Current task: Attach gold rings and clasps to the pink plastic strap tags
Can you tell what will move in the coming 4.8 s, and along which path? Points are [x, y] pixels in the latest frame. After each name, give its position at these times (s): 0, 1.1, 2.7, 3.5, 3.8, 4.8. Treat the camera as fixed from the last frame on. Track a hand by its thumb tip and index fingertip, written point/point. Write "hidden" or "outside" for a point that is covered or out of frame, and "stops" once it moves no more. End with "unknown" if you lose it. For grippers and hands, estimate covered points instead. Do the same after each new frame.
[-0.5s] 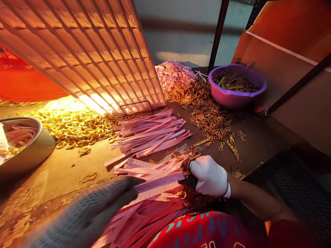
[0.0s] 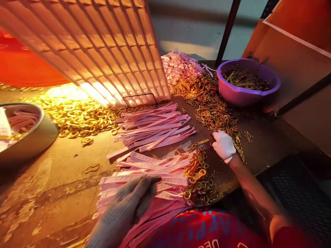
pink plastic strap tag: hidden hidden [185, 146] [171, 167] [171, 172] hidden
right hand: [214, 141]/[212, 140] [193, 184]/[179, 181] [201, 158]/[195, 154] [190, 176]/[184, 172] [186, 183]/[180, 177] [225, 132]/[219, 129]

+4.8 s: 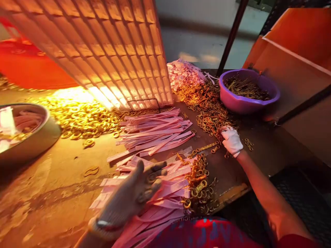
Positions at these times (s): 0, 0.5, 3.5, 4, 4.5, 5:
left hand: [144, 162]/[163, 166] [161, 171]/[165, 179] [163, 212]/[166, 200] [119, 240]/[132, 203] [112, 223]/[108, 233] unknown
right hand: [225, 139]/[220, 136] [227, 140]/[222, 139] [112, 244]/outside unknown

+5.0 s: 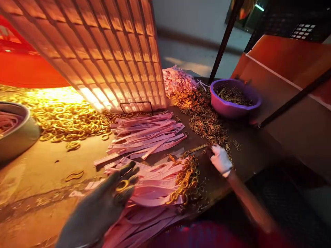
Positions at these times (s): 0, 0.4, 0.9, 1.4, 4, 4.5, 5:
gold ring: hidden [157, 175] [162, 180] [159, 181] hidden hidden hidden
gold clasp: hidden [216, 139] [198, 152] [168, 173] hidden hidden hidden
right hand: [210, 151]/[208, 151] [216, 144]/[214, 143] [196, 159]/[190, 155] [166, 187]/[153, 177] unknown

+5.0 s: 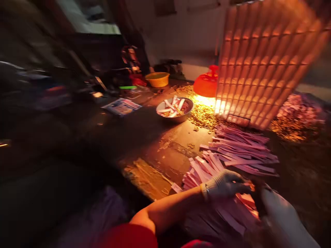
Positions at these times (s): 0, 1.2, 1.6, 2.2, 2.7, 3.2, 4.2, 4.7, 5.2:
pink plastic strap tag: hidden hidden hidden hidden hidden hidden [224, 141] [224, 122] [254, 179]
gold ring: hidden hidden hidden [252, 185] [253, 183] [252, 189] [280, 197] [281, 201] [265, 186]
gold clasp: hidden hidden hidden [316, 178] [261, 184] [259, 192] [285, 202] [289, 207] [271, 188]
left hand: [256, 192]/[252, 198] [244, 183]/[244, 179] [246, 170]/[241, 165] [256, 184]/[249, 168] [260, 188]/[252, 170] [262, 193]/[256, 180] [219, 141]/[217, 138] [216, 118]/[214, 111] [264, 180]/[254, 189]
right hand: [255, 196]/[248, 196] [253, 206]/[251, 199] [303, 180]/[299, 180] [315, 182]/[312, 175] [260, 195]/[252, 181] [259, 215]/[251, 198] [280, 208]/[275, 197] [288, 216]/[284, 205] [268, 207]/[259, 196]

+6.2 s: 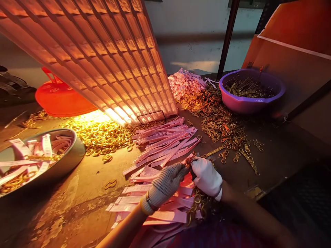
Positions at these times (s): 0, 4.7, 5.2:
pink plastic strap tag: [185, 165] [168, 170] [168, 170]
right hand: [199, 172]/[192, 169] [217, 142]/[216, 142] [215, 142]/[213, 143]

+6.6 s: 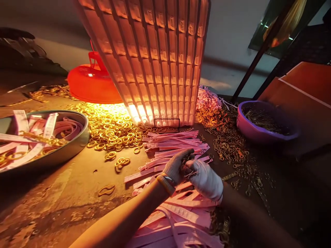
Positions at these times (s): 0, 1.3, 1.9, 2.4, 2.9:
handful of gold rings: [186, 167] [185, 168] [183, 168] [184, 175] [185, 177]
gold clasp: [191, 173] [193, 159] [202, 151] [198, 161] [200, 164]
left hand: [191, 150]/[192, 152] [194, 159]/[191, 164] [190, 159]/[193, 163] [196, 165]/[193, 171] [198, 167]/[194, 174]
right hand: [187, 171]/[182, 172] [194, 167]/[187, 165] [199, 153]/[198, 153] [200, 164]/[193, 161] [201, 173]/[201, 172]

